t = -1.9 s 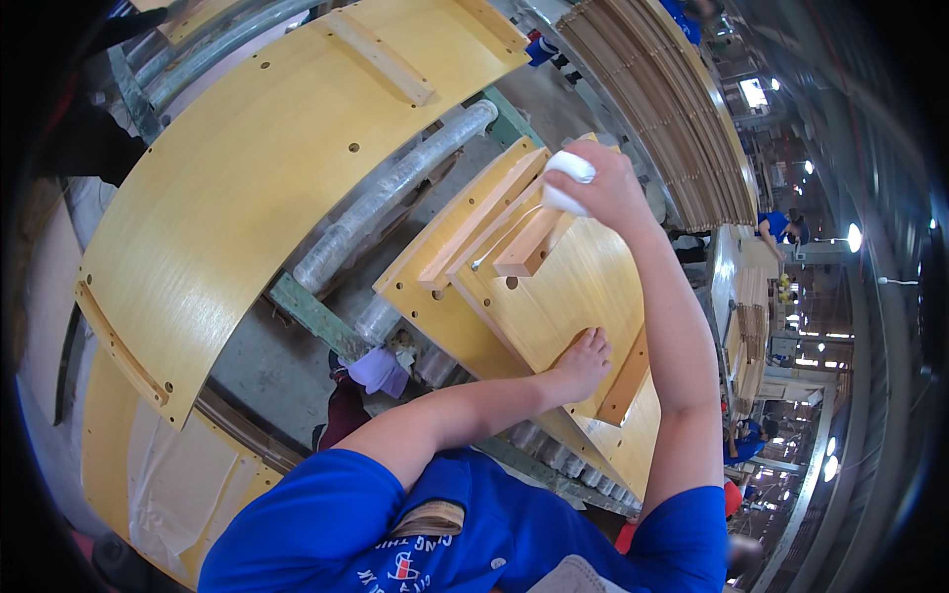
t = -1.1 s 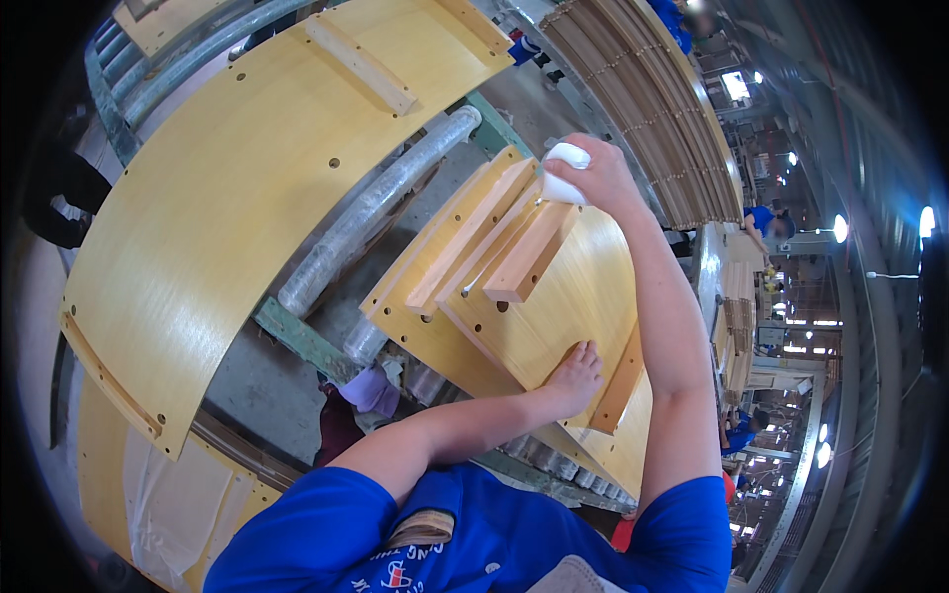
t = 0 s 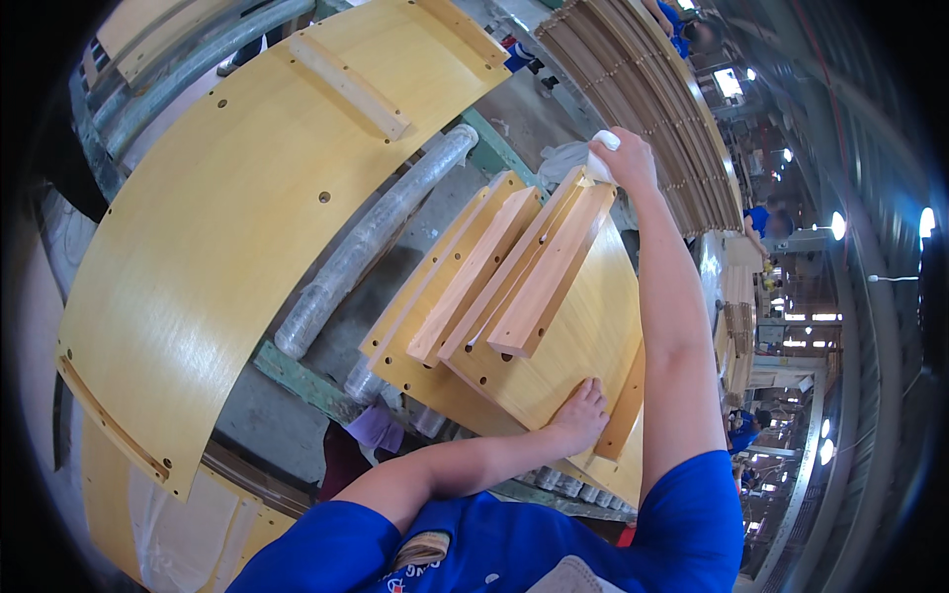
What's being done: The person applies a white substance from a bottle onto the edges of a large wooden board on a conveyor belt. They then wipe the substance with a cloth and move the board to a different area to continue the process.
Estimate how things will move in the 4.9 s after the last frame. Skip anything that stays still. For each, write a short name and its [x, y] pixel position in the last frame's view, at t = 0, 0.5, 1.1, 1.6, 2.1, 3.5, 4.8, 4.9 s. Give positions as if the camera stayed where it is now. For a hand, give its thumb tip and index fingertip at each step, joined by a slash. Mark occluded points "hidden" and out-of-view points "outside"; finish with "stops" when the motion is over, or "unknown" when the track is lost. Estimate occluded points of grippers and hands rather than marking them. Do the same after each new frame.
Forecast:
white glue squeeze pouch: [601, 156] [590, 212] [577, 239] [613, 166] [601, 170] [604, 404] [521, 390] [523, 392]
left hand: [597, 425]/[597, 412] [595, 421]/[593, 409] [595, 425]/[594, 413] [596, 427]/[595, 414] [597, 424]/[594, 412] [528, 476]/[538, 468] [456, 449]/[466, 442] [459, 444]/[470, 436]
right hand: [591, 144]/[603, 141] [580, 197]/[587, 183] [562, 227]/[568, 217] [600, 150]/[609, 145] [586, 159]/[598, 155] [630, 393]/[611, 365] [513, 384]/[533, 369] [516, 386]/[537, 372]

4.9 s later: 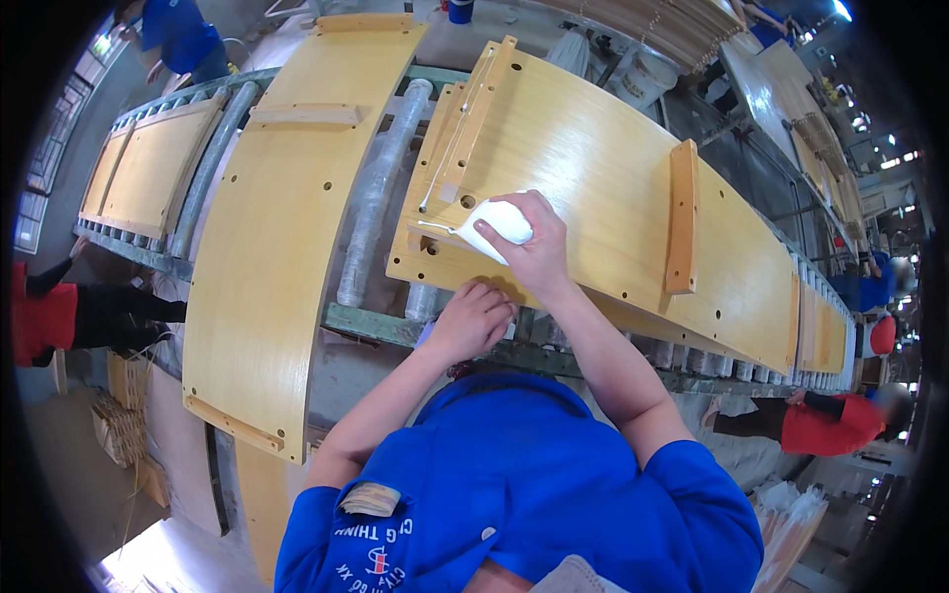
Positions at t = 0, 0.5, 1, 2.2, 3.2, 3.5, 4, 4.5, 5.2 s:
white glue squeeze pouch: [495, 228] [585, 264] [650, 299] [704, 331] [732, 349] [747, 359] [767, 372] [766, 371] [785, 388]
left hand: [504, 321]/[511, 309] [533, 294]/[533, 277] [553, 291]/[551, 274] [565, 293]/[558, 272] [600, 304]/[582, 278] [595, 302]/[578, 278] [583, 297]/[566, 269] [578, 297]/[561, 270] [565, 296]/[550, 269]
right hand: [484, 226]/[497, 205] [572, 261]/[587, 241] [641, 294]/[657, 283] [699, 324]/[712, 319] [731, 343]/[741, 339] [747, 352]/[755, 351] [770, 365]/[775, 367] [770, 365]/[775, 367] [792, 379]/[793, 386]

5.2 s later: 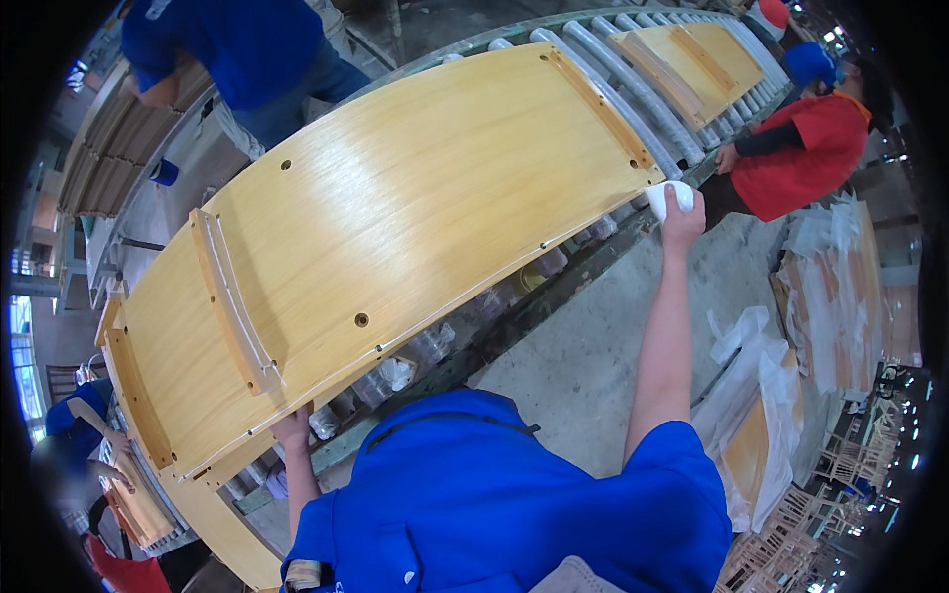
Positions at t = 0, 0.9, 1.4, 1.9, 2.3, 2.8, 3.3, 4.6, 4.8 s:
white glue squeeze pouch: [669, 199] [677, 189] [676, 232] [653, 290] [590, 406] [471, 434] [530, 439] [717, 491] [708, 515]
left hand: [302, 395]/[279, 386] [294, 396]/[276, 389] [320, 386]/[294, 374] [329, 361]/[316, 337] [312, 497]/[307, 490] [274, 572]/[279, 562] [310, 563]/[316, 544] [624, 366]/[614, 348] [700, 361]/[702, 350]
right hand: [666, 182]/[681, 184] [679, 171]/[689, 178] [691, 221]/[671, 199] [682, 300]/[654, 240] [634, 403]/[596, 363] [518, 426]/[434, 390] [581, 435]/[511, 405] [725, 496]/[732, 480] [713, 525]/[723, 507]

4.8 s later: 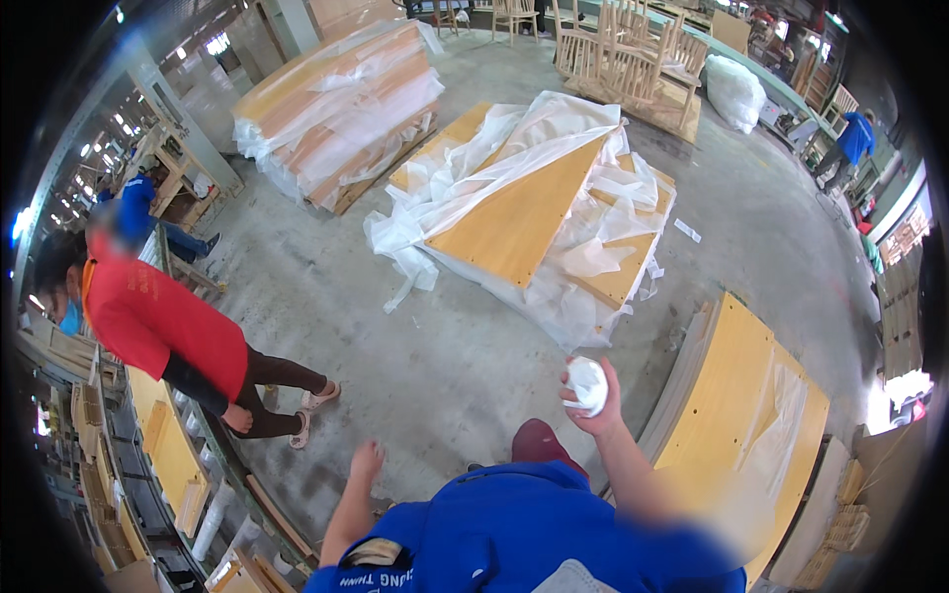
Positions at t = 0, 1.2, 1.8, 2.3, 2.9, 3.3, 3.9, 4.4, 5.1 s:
white glue squeeze pouch: [586, 385] [583, 218] [571, 197] [587, 206] [564, 218] [540, 225] [531, 217] [536, 221] [409, 203]
plain wooden board with drilled holes: [526, 211] [526, 211] [526, 211] [526, 211] [526, 205] [526, 214] [508, 213] [495, 216] [442, 215]
translucent white wrapping sheet: [512, 160] [512, 160] [423, 176] [407, 248] [435, 264] [432, 282] [442, 325] [429, 297] [406, 338]
left hand: [387, 444]/[378, 435] [498, 202]/[502, 180] [269, 216]/[265, 216] [512, 305]/[518, 311] [512, 300]/[518, 303] [520, 317]/[524, 320] [412, 344]/[421, 361] [372, 291]/[372, 313] [439, 361]/[425, 386]
right hand: [605, 356]/[571, 356] [604, 211]/[569, 207] [586, 188]/[555, 190] [595, 192]/[566, 201] [572, 203]/[544, 212] [548, 209]/[519, 221] [539, 202]/[511, 213] [548, 206]/[520, 215] [405, 192]/[410, 195]

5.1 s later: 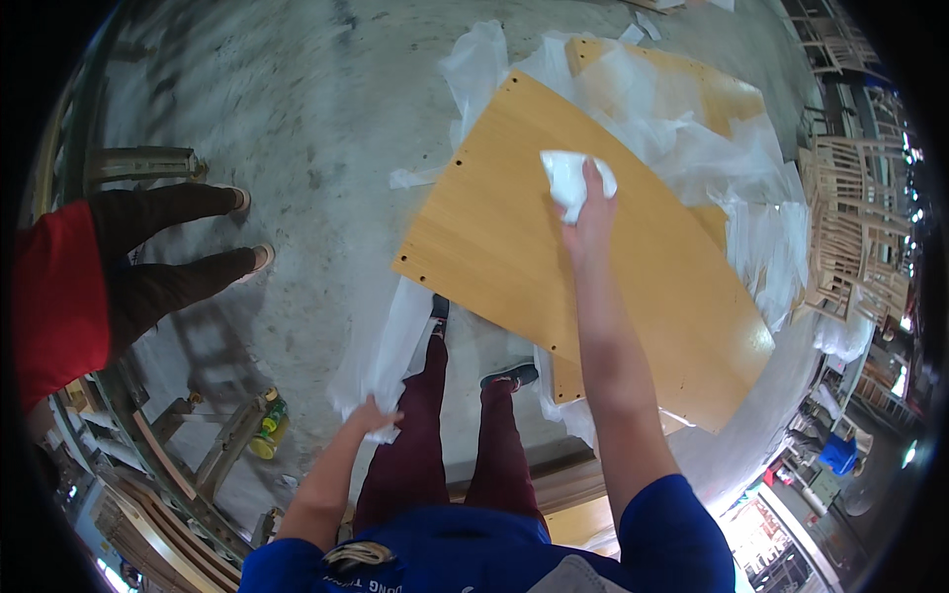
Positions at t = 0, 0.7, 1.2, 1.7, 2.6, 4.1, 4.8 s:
white glue squeeze pouch: [574, 181] [549, 80] [549, 79] [514, 136] [491, 168] [435, 263] [458, 280]
translucent white wrapping sheet: [385, 348] [383, 335] [395, 328] [400, 336] [400, 343] [406, 359] [414, 364]
left hand: [407, 411]/[373, 395] [386, 418]/[385, 413] [380, 422]/[375, 406] [393, 417]/[384, 410] [389, 420]/[388, 410] [403, 410]/[397, 409] [395, 412]/[400, 403]
right hand: [592, 162]/[590, 160] [538, 65]/[567, 65] [536, 65]/[563, 71] [502, 120]/[528, 121] [476, 154]/[502, 156] [421, 259]/[444, 252] [445, 276]/[466, 271]

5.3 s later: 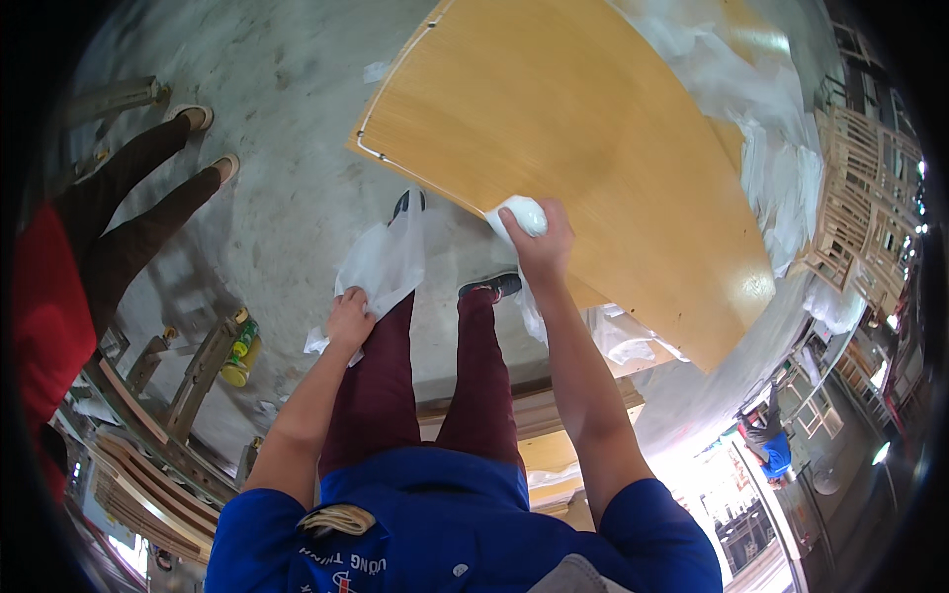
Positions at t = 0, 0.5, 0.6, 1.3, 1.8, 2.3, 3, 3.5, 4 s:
white glue squeeze pouch: [517, 219] [566, 264] [565, 263] [595, 292] [636, 331] [636, 328] [661, 380] [674, 388] [703, 384]
translucent white wrapping sheet: [378, 270] [413, 284] [431, 286] [500, 307] [535, 320] [556, 360] [608, 366] [585, 416] [729, 107]
left hand: [369, 310]/[367, 300] [398, 313]/[392, 308] [411, 307]/[409, 302] [506, 327]/[505, 319] [537, 332]/[540, 329] [588, 349]/[591, 335] [634, 322]/[623, 307] [602, 396]/[592, 392] [702, 129]/[715, 104]
right hand: [504, 212]/[526, 210] [559, 254]/[578, 257] [559, 252]/[578, 256] [590, 282]/[604, 285] [636, 321]/[643, 327] [638, 320]/[643, 324] [676, 381]/[671, 372] [688, 396]/[685, 386] [712, 396]/[709, 388]

